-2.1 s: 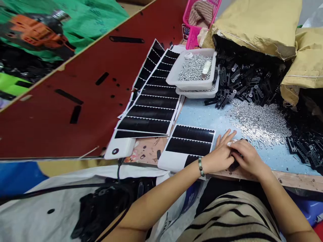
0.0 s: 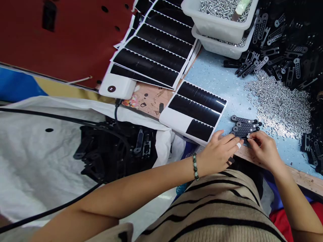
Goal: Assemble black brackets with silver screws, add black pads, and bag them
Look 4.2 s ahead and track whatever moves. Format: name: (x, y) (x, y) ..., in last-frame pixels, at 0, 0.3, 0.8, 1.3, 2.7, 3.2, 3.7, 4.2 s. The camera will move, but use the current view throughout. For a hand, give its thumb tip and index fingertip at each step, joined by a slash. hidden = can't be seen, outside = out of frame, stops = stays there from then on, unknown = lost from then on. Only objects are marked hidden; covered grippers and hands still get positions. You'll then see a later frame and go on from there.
left hand: (231, 155)/(244, 144) (231, 155)/(245, 143) (229, 157)/(242, 145) (231, 156)/(244, 143) (225, 148)/(235, 139) (232, 154)/(239, 136) (231, 141)/(237, 125) (232, 144)/(238, 134)
right hand: (250, 139)/(248, 139) (249, 138)/(251, 136) (250, 138)/(253, 138) (247, 138)/(252, 133) (246, 133)/(244, 136) (236, 146)/(233, 140) (251, 131)/(251, 133) (249, 127)/(251, 134)

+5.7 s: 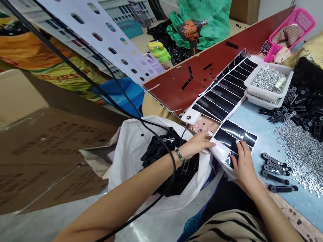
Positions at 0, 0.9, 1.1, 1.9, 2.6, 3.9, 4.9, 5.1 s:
white sheet of black adhesive pads: (232, 145) (236, 140) (236, 143) (238, 134) (242, 129) stops
black adhesive pad strip: hidden (270, 116) (270, 123) (286, 135) (283, 158) (274, 155) hidden hidden
bunch of black brackets: (277, 172) (277, 172) (277, 172) (277, 172) (282, 169) (276, 166) (282, 168) (279, 171)
left hand: (219, 145)/(218, 139) (226, 123)/(235, 113) (238, 125)/(245, 118) (266, 121)/(264, 130) (270, 160)/(276, 157) (262, 161)/(270, 155) (278, 187)/(280, 156) (275, 181)/(281, 160)
right hand: (234, 155)/(236, 142) (277, 119)/(271, 122) (279, 127)/(273, 128) (289, 143)/(286, 141) (292, 163)/(295, 162) (280, 157)/(280, 155) (284, 177)/(298, 167) (276, 176)/(280, 162)

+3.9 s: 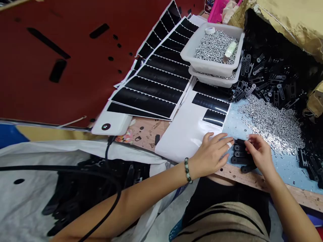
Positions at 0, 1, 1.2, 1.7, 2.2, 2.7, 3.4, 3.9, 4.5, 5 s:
bunch of black brackets: (243, 155) (249, 153) (247, 156) (253, 156) hidden hidden hidden hidden hidden hidden
black plastic bracket: hidden hidden hidden hidden hidden (249, 104) (266, 134) (269, 140) (281, 145) (261, 144)
left hand: (228, 153)/(236, 143) (249, 171)/(247, 140) (246, 165)/(248, 143) (247, 166)/(249, 141) unknown
right hand: (246, 143)/(247, 139) (254, 158)/(263, 145) (246, 160)/(248, 146) (260, 164)/(264, 152) (254, 116)/(252, 108) (247, 109)/(248, 106) (302, 129)/(301, 130) (280, 142)/(277, 137) (282, 145)/(283, 144) (262, 155)/(264, 152)

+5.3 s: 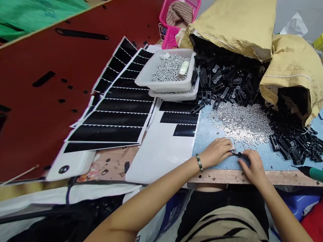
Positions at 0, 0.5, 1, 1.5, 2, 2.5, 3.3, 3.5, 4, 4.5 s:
black plastic bracket: (240, 155) (233, 154) (229, 155) stops
black plastic bracket: hidden hidden hidden (248, 114) (240, 113) (240, 122) (229, 133) (235, 140) (235, 145) (232, 147)
left hand: (232, 153)/(234, 152) (233, 156)/(234, 154) (230, 160)/(235, 147) (236, 123)/(244, 116) (238, 120)/(237, 116) (237, 132)/(236, 132) (227, 136)/(225, 138) (231, 140)/(231, 141) (231, 144)/(233, 145) (232, 143)/(233, 145)
right hand: (242, 160)/(243, 154) (240, 160)/(236, 159) (240, 109)/(244, 102) (251, 118)/(245, 120) (268, 115)/(267, 111) (243, 125)/(243, 121) (236, 143)/(237, 145) (241, 144)/(240, 141) (239, 149)/(236, 147) (239, 151)/(236, 149)

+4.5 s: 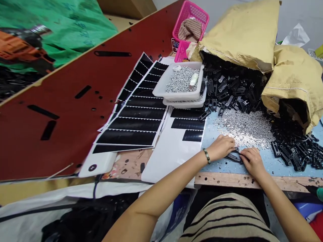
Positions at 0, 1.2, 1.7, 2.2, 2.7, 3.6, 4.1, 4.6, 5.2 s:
black plastic bracket: (236, 152) (228, 156) stops
black plastic bracket: hidden hidden hidden hidden hidden (239, 123) (237, 128) (234, 135) (227, 135)
left hand: (235, 148)/(236, 149) (235, 148)/(233, 123) (237, 149)/(241, 135) (231, 171)/(238, 154) unknown
right hand: (241, 155)/(239, 153) (247, 126)/(245, 124) (250, 144)/(251, 134) (235, 137)/(239, 124) (239, 126)/(238, 121) (284, 124)/(284, 119) (276, 124)/(276, 121) (245, 134)/(245, 128) (239, 138)/(239, 138)

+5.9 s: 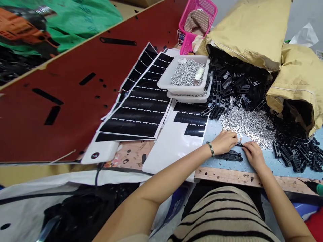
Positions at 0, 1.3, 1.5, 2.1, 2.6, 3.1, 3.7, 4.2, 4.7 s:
black plastic bracket: (239, 144) (233, 146) (233, 146) (233, 146) (234, 147) (234, 149) (233, 148) (232, 147) (235, 147)
black plastic bracket: hidden (243, 125) (236, 128) (230, 136) (228, 141) stops
left hand: (236, 143)/(239, 144) (246, 129)/(242, 130) (238, 129)/(233, 133) (229, 137)/(229, 139) (229, 146)/(230, 141) (229, 146)/(230, 140) stops
right hand: (243, 148)/(240, 145) (247, 127)/(247, 125) (243, 129)/(241, 128) (237, 141)/(235, 141) (244, 151)/(240, 151) (244, 157)/(240, 155) (243, 155)/(239, 153) (238, 149)/(234, 147) (246, 151)/(244, 147)

